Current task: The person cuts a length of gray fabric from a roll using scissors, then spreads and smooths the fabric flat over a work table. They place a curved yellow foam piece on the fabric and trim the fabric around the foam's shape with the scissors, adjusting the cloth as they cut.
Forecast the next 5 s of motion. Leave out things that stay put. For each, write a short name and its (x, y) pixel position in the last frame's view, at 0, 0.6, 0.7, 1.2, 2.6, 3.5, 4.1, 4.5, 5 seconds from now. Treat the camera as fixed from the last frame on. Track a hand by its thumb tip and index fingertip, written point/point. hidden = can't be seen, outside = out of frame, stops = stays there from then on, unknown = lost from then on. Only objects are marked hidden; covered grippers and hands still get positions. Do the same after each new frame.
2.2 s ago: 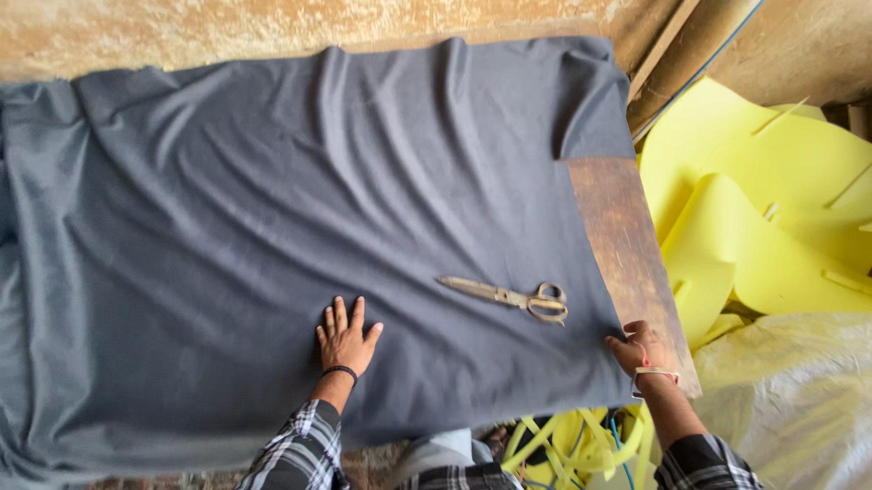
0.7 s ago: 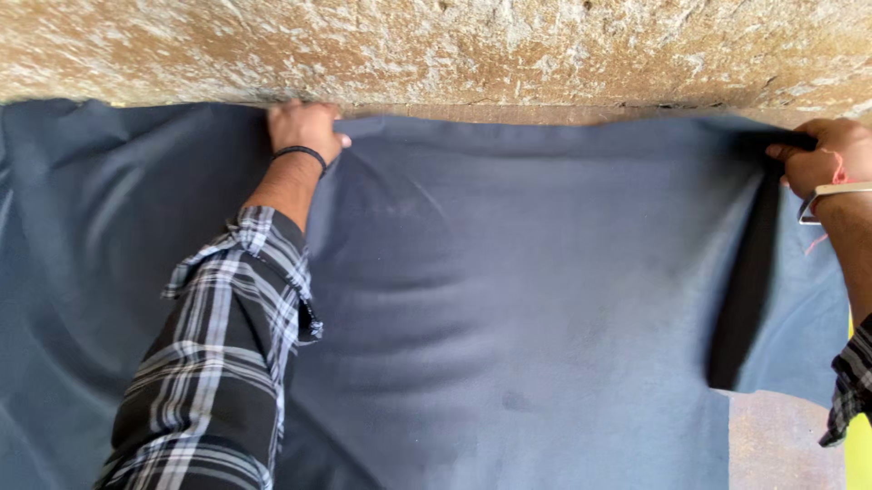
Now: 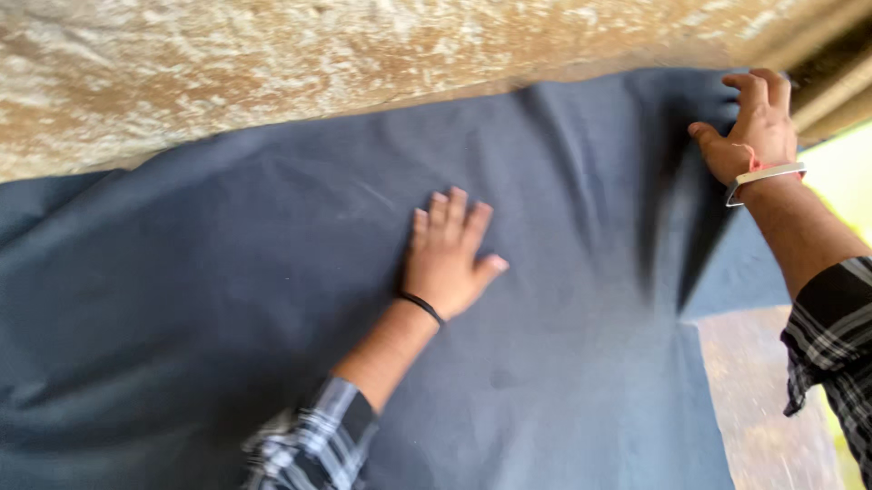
large metal scissors: outside outside outside outside outside outside outside (696, 367) (740, 428)
large gray fabric sheet: (381, 293) (389, 286) (393, 283) (395, 271) (334, 336) (355, 299) stops
left hand: (490, 256)/(474, 208) (616, 245)/(608, 184) (614, 244)/(606, 184) (610, 225)/(608, 171) (340, 413)/(302, 384) (504, 449)/(496, 398) (586, 321)/(570, 270) (601, 277)/(582, 224) (607, 271)/(589, 221)
right hand: (701, 130)/(741, 86) (753, 205)/(727, 215) (753, 206)/(737, 219) (704, 284)/(714, 264) (525, 399)/(526, 340) outside outside (677, 421)/(709, 442) (772, 465)/outside

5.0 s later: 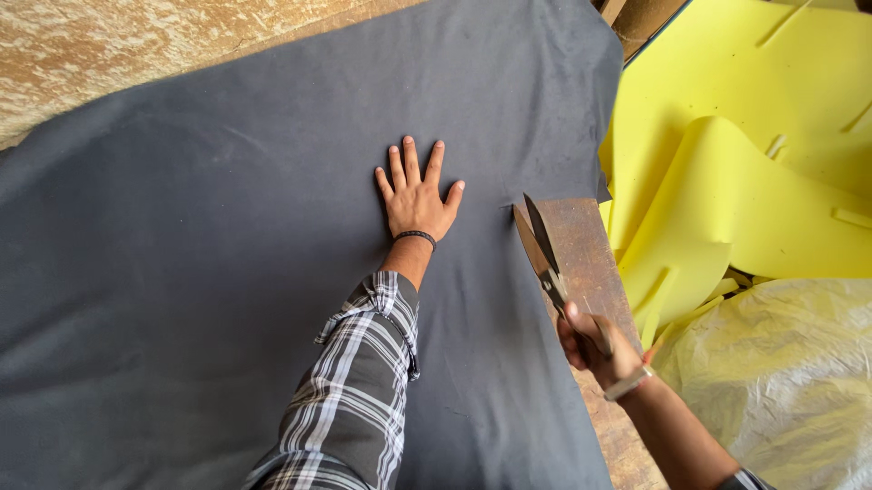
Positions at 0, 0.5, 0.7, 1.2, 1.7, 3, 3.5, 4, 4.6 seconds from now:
large metal scissors: (555, 286) (525, 238) (524, 237) (517, 183) (508, 140) (479, 26) (470, 12) outside (643, 171)
small gray fabric offcut: hidden hidden hidden hidden hidden (547, 26) (547, 26) (547, 26) (623, 110)
left hand: (459, 183)/(438, 142) (459, 181)/(439, 139) (462, 179)/(442, 137) (464, 174)/(440, 132) (463, 172)/(438, 128) (459, 165)/(433, 122) (458, 164)/(433, 121) (455, 166)/(430, 124) (456, 171)/(432, 128)
right hand: (574, 307)/(573, 342) (508, 274)/(533, 293) (506, 267)/(520, 288) (501, 213)/(517, 238) (493, 166)/(516, 197) (466, 71)/(500, 91) (456, 63)/(482, 94) (449, 55)/(480, 87) (613, 184)/(605, 214)

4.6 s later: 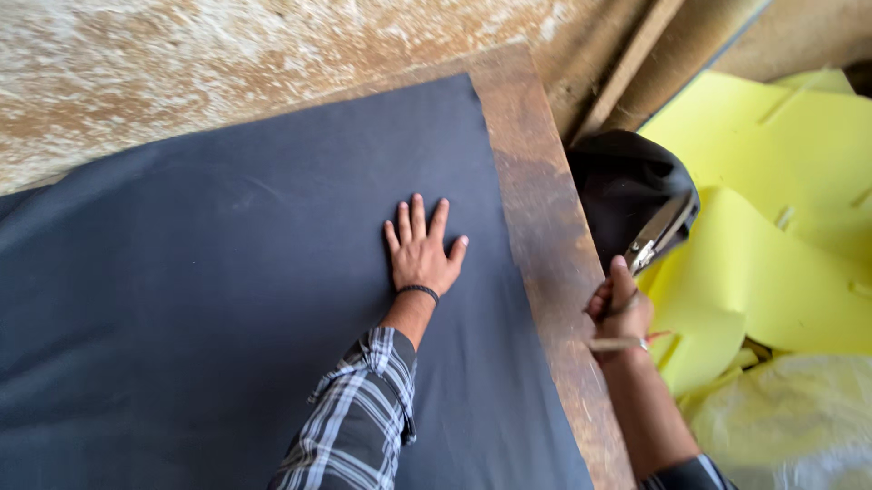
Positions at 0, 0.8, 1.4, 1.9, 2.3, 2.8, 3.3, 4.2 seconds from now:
large metal scissors: (643, 255) (614, 407) (607, 403) stops
small gray fabric offcut: (627, 188) (632, 213) stops
left hand: (463, 239)/(442, 198) (460, 489)/(447, 432) outside outside outside outside outside outside
right hand: (616, 261)/(608, 290) (619, 480)/(634, 459) outside outside outside outside outside unknown

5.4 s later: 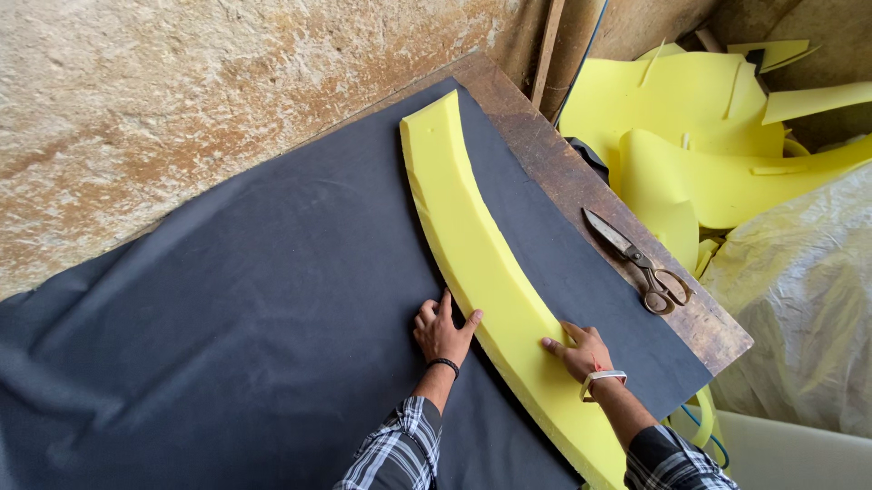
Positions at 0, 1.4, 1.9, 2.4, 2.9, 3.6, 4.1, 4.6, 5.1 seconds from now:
large gray fabric sheet: (307, 320) (307, 320) (307, 320) (314, 437) outside outside outside outside outside
curved yellow foam piece: (490, 279) (575, 378) (569, 356) (569, 336) (686, 457) stops
left hand: (483, 311)/(447, 287) (551, 419)/(510, 397) (546, 414)/(504, 394) (584, 442)/(548, 453) outside outside/(632, 477) outside outside outside
right hand: (543, 340)/(562, 326) (673, 403)/(667, 390) (646, 389)/(636, 347) (648, 389)/(644, 378) (654, 412)/(634, 401) (740, 406)/(755, 407) (728, 410)/(736, 410) (753, 425)/(741, 418) (721, 402)/(711, 397)

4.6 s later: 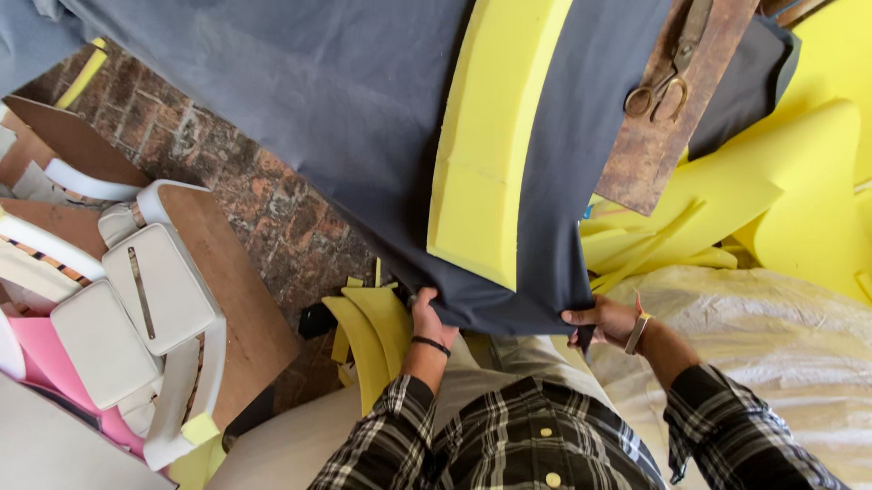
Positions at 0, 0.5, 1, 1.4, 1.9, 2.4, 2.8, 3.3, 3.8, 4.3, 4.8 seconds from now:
large metal scissors: (679, 63) (679, 63) (679, 63) (673, 70) (615, 290) (580, 339) (565, 332) (519, 311) (489, 303) (443, 291) (418, 265)
large gray fabric sheet: (361, 109) (355, 84) (360, 107) (371, 164) (381, 185) (387, 209) (368, 209) (361, 202) (351, 183) (363, 163) (363, 130)
left hand: (433, 280)/(444, 269) (461, 305)/(469, 294) (452, 301)/(458, 292) (461, 324)/(456, 306) (469, 339)/(465, 313) (474, 350)/(467, 330) (481, 352)/(472, 332) (487, 352)/(476, 327) (481, 355)/(471, 328) (455, 371)/(445, 368) (418, 384)/(409, 379)
right hand: (565, 316)/(565, 316) (569, 292)/(569, 292) (629, 114)/(648, 95) (635, 105)/(645, 99) (627, 324)/(627, 327) (609, 378)/(613, 370) (584, 369)/(607, 361) (548, 352)/(568, 340) (505, 338)/(529, 332) (446, 332)/(457, 332) (402, 320)/(420, 323)

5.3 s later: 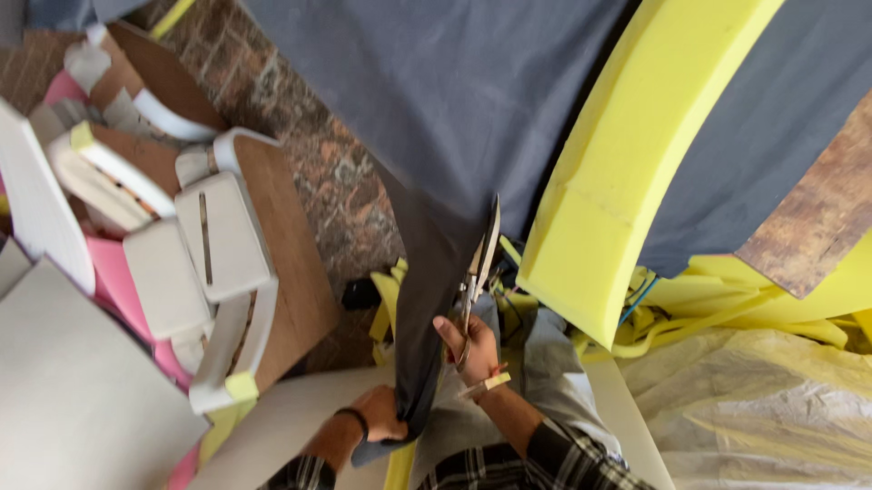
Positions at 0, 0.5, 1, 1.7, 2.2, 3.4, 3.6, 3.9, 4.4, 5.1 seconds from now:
large metal scissors: (476, 276) (499, 210) (523, 159) (546, 108) (565, 87) outside outside outside outside outside
large gray fabric sheet: (429, 95) outside outside outside stops
left hand: (404, 431)/(382, 423) (339, 381)/(327, 375) (353, 200)/(347, 173) outside outside outside outside outside outside outside
right hand: (440, 309)/(453, 323) (455, 241)/(461, 258) (484, 179)/(486, 208) (498, 136)/(497, 168) (525, 92)/(520, 131) outside/(594, 17) outside outside outside outside

